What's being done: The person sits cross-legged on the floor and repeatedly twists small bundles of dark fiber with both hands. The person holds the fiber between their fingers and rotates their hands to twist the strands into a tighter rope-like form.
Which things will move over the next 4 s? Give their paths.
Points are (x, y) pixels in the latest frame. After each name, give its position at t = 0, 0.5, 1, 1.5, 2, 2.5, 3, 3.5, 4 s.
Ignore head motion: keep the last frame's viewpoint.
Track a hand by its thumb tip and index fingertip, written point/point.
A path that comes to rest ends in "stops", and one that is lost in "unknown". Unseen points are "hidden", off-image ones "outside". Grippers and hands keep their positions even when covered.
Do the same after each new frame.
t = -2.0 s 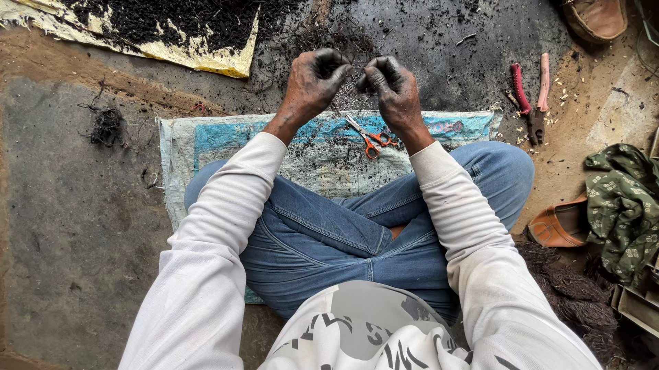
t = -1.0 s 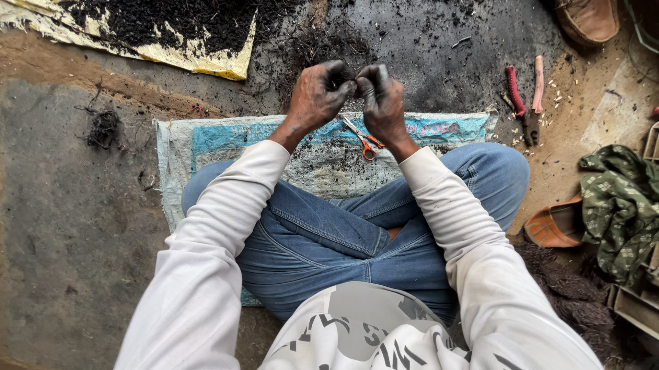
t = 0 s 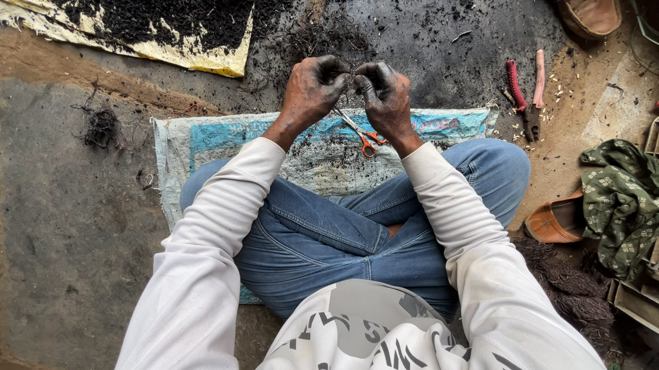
left hand: (346, 75)/(348, 73) (342, 80)/(343, 87) (341, 82)/(342, 81) (343, 82)/(346, 74) (343, 80)/(343, 78) (343, 87)/(338, 86) (343, 81)/(344, 76) stops
right hand: (357, 75)/(355, 74) (359, 76)/(357, 83) (353, 84)/(356, 90) (355, 82)/(354, 77) (354, 82)/(353, 89) (351, 83)/(354, 88) (359, 81)/(355, 86) (358, 81)/(358, 83) (367, 69)/(361, 78)

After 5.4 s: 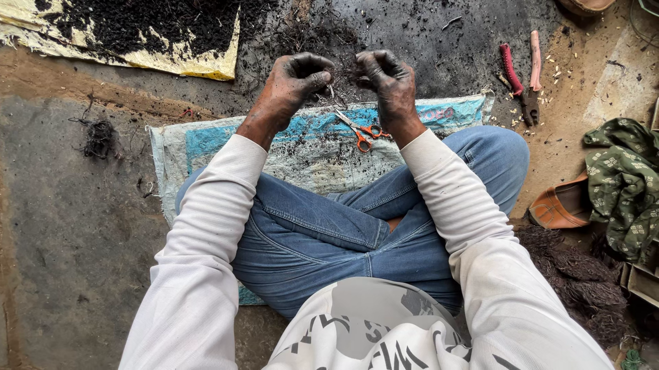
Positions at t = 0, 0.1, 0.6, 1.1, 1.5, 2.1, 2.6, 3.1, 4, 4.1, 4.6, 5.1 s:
left hand: (329, 77)/(332, 68) (329, 76)/(330, 68) (334, 76)/(333, 71) (330, 73)/(330, 70) (330, 72)/(335, 47) (328, 66)/(326, 70) (346, 81)/(345, 77) (345, 81)/(346, 75) (335, 80)/(336, 77) (337, 82)/(339, 81) (337, 81)/(340, 79) (341, 79)/(342, 75)
right hand: (369, 58)/(361, 60) (379, 51)/(359, 62) (345, 80)/(344, 78) (364, 75)/(373, 44) (356, 75)/(356, 75) (359, 70)/(361, 73) (360, 67)/(364, 68) (352, 75)/(358, 74) (350, 86)/(350, 86) (349, 78)/(354, 82) stops

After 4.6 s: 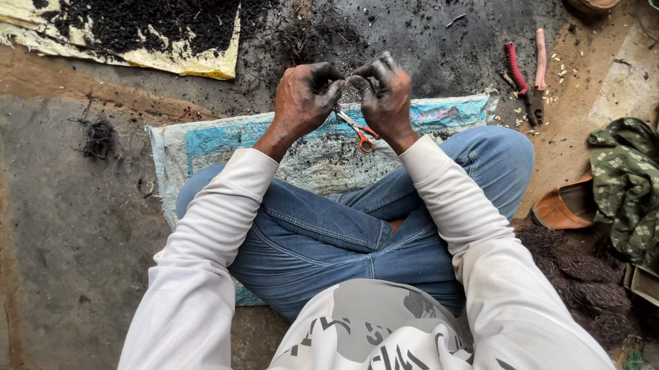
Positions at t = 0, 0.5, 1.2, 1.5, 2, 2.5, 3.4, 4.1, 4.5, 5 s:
small bundle of dark fiber: (345, 86) (345, 84) (344, 81) (341, 82) (345, 83) (345, 84) (337, 84) (330, 84) (334, 86) (335, 87)
left hand: (339, 80)/(342, 78) (343, 79)/(344, 74) (339, 76)/(339, 71) (338, 76)/(339, 73) (342, 78)/(343, 77) (338, 82)/(338, 81) (325, 84)/(330, 84) (326, 83)/(328, 79) (327, 86)/(327, 85) (325, 87)/(326, 86)
right hand: (352, 75)/(354, 77) (352, 76)/(352, 78) (352, 80)/(356, 75) (348, 82)/(351, 78) (351, 80)/(354, 79) (351, 77)/(351, 77) (350, 67)/(346, 73) (335, 80)/(338, 83) (343, 84)/(340, 85) (335, 85)/(339, 86)

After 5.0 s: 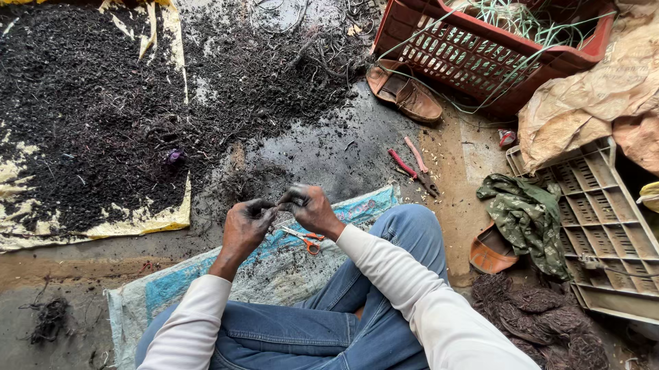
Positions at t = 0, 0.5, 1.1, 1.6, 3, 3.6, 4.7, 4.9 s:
small bundle of dark fiber: (280, 209) (278, 209) (283, 205) (284, 205) (291, 199) (289, 204) (294, 188) (293, 181)
left hand: (272, 211)/(273, 210) (274, 207)/(274, 208) (278, 205)/(276, 210) (276, 205)/(275, 206) (289, 199)/(287, 194) (286, 206)/(279, 201) (286, 189)/(290, 182) (285, 178)/(290, 174)
right hand: (279, 206)/(282, 207) (280, 206)/(281, 204) (285, 201)/(289, 201) (290, 197)/(288, 198) (294, 198)/(293, 196) (292, 204)/(296, 201) (304, 180)/(302, 177) (300, 177)/(295, 173)

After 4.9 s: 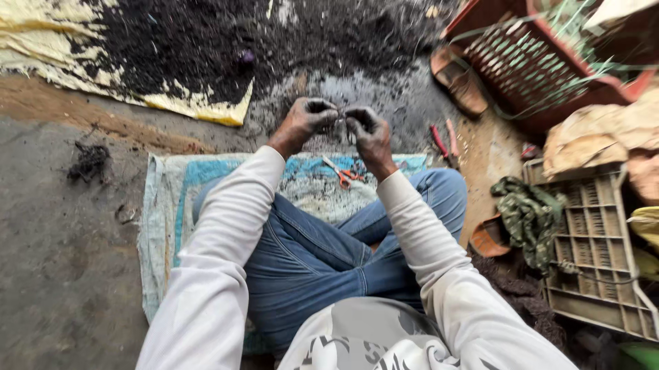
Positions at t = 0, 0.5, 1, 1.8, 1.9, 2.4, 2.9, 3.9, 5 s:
small bundle of dark fiber: (341, 118) (345, 113) (337, 114) (321, 137) (317, 138) (317, 140) (322, 138) (325, 141) (326, 144)
left hand: (337, 112)/(340, 112) (341, 104)/(342, 110) (332, 107)/(333, 118) (316, 132)/(314, 135) (314, 133)/(314, 136) (313, 133)/(312, 134) (316, 132)/(314, 133) (320, 138)/(316, 130) (326, 140)/(324, 137)
right hand: (349, 117)/(345, 112) (355, 95)/(348, 103) (344, 104)/(340, 104) (328, 131)/(326, 134) (328, 132)/(326, 136) (321, 134)/(323, 139) (325, 134)/(325, 132) (329, 138)/(331, 138) (331, 135)/(325, 143)

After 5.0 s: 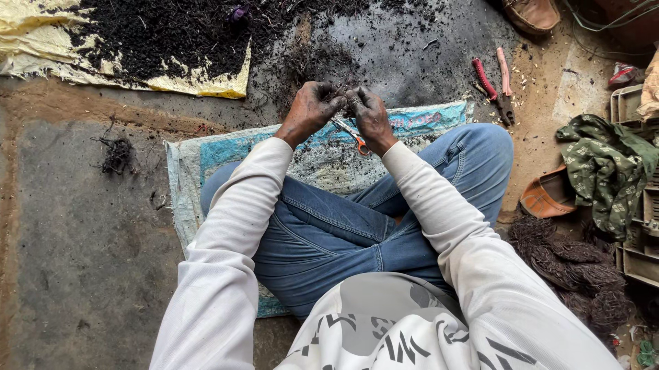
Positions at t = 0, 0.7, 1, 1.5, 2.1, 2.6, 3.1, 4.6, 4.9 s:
left hand: (344, 98)/(343, 94) (337, 93)/(335, 92) (337, 99)/(333, 92) (335, 97)/(328, 90) (337, 92)/(333, 89) (338, 96)/(329, 90) (338, 96)/(334, 91) (341, 99)/(336, 98) (335, 95)/(333, 96)

